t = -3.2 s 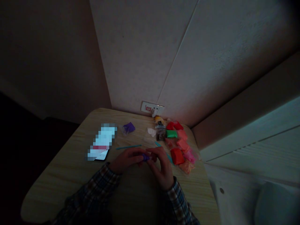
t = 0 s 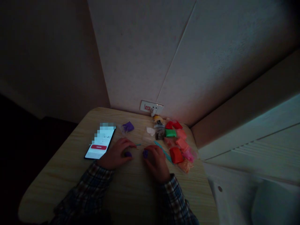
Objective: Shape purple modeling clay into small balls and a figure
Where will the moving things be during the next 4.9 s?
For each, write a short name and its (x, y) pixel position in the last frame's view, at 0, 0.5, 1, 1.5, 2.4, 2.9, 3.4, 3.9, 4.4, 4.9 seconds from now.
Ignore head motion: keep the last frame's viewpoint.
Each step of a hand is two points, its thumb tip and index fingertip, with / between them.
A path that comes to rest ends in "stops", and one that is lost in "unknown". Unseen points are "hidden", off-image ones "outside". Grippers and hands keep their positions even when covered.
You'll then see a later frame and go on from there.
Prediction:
lump of purple clay: (127, 154) (132, 152) (140, 158) (140, 159) (141, 160) (142, 156) (145, 157) (142, 159) (140, 157) (138, 159)
left hand: (132, 156)/(136, 147) (134, 154)/(137, 152) (141, 163)/(141, 151) (142, 163)/(139, 158) (142, 164)/(140, 154) (141, 159)/(143, 154) (142, 158)/(141, 156) (143, 160)/(142, 158) (143, 157)/(142, 157) (142, 157)/(142, 156)
right hand: (146, 158)/(145, 149) (146, 159)/(146, 148) (144, 162)/(139, 156) (144, 162)/(143, 162) (143, 162)/(142, 162) (148, 159)/(143, 155) (145, 160)/(145, 155) (144, 161)/(142, 159) (148, 160)/(143, 158) (147, 159)/(146, 157)

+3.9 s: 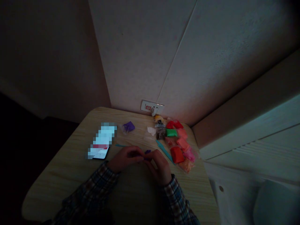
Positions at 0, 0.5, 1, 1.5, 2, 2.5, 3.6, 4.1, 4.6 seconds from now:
lump of purple clay: (143, 158) (140, 157) (139, 159) (133, 154) (132, 151) (132, 144) (136, 150) (133, 154) (133, 154)
left hand: (144, 159)/(143, 157) (144, 157)/(143, 156) (143, 157)/(143, 156) (138, 147)/(138, 149) (137, 145)/(138, 146) (137, 148)/(136, 144) (138, 146)/(138, 148) (137, 157)/(142, 149) (149, 160)/(150, 149)
right hand: (145, 161)/(143, 159) (148, 160)/(144, 158) (147, 158)/(146, 157) (156, 154)/(150, 154) (153, 155)/(150, 154) (155, 153)/(151, 152) (155, 152)/(153, 153) (159, 150)/(156, 151) (160, 150)/(158, 149)

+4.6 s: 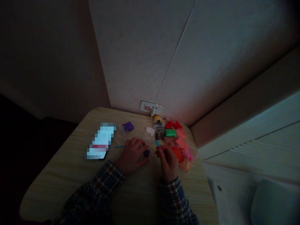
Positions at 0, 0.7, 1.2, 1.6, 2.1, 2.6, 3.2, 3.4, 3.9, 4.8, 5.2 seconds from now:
purple clay figure made of small balls: (147, 153) (145, 149) (142, 148) (139, 149) (141, 149) (143, 150) (145, 151) (145, 151) (145, 152) (144, 151) (143, 150)
left hand: (148, 160)/(149, 148) (145, 155)/(146, 144) (140, 155)/(142, 144) (140, 150)/(140, 145) (140, 149)/(142, 144) (141, 152)/(142, 146) (144, 155)/(144, 147) (143, 155)/(143, 147) (143, 155)/(143, 148) (142, 154)/(142, 146) (142, 153)/(141, 146)
right hand: (159, 149)/(157, 149) (160, 149)/(159, 149) (157, 151)/(155, 150) (156, 152)/(153, 150) (154, 154)/(153, 152) (154, 154)/(151, 153) (153, 155)/(153, 152) (153, 156)/(152, 155) (150, 157)/(150, 157) (154, 155)/(152, 153) (157, 153)/(155, 151)

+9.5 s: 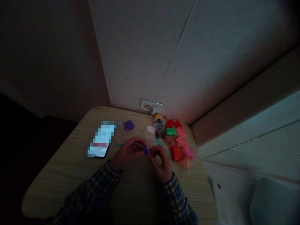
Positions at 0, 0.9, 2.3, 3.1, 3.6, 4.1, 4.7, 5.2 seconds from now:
left hand: (144, 154)/(144, 145) (144, 151)/(144, 142) (135, 148)/(134, 142) (139, 155)/(139, 144) (141, 159)/(141, 146) (142, 157)/(141, 148) (143, 152)/(142, 149) (142, 153)/(143, 150)
right hand: (148, 155)/(149, 151) (146, 157)/(149, 147) (146, 155)/(146, 146) (147, 156)/(143, 149) (144, 158)/(142, 154) (144, 158)/(143, 159) (148, 156)/(143, 153) (151, 154)/(145, 152)

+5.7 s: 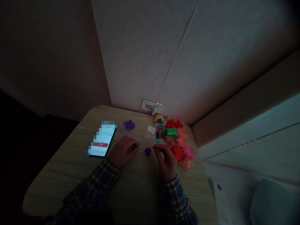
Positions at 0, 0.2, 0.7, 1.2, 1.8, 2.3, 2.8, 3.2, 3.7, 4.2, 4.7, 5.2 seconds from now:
purple clay figure made of small balls: (148, 151) (148, 151) (148, 151) (148, 151) (144, 143) (144, 144) (144, 145) (145, 145) (145, 146) (147, 148) stops
lump of purple clay: (134, 148) (134, 150) hidden hidden (136, 163) stops
left hand: (138, 148)/(139, 147) (137, 151)/(140, 150) (144, 155)/(146, 145) (149, 156)/(151, 148) (143, 149)/(144, 139) (142, 150)/(143, 139) (143, 151)/(145, 141) (143, 151)/(145, 141) (144, 151)/(146, 141) (145, 153)/(146, 144) stops
right hand: (157, 150)/(154, 148) (157, 149)/(155, 149) (158, 149)/(156, 148) (160, 148)/(158, 148) (157, 152)/(155, 151) (155, 152)/(154, 151) (155, 152)/(152, 153) (154, 153)/(153, 154) (153, 153)/(152, 150) (154, 153)/(152, 153) (152, 154)/(152, 153) (151, 155)/(151, 153)

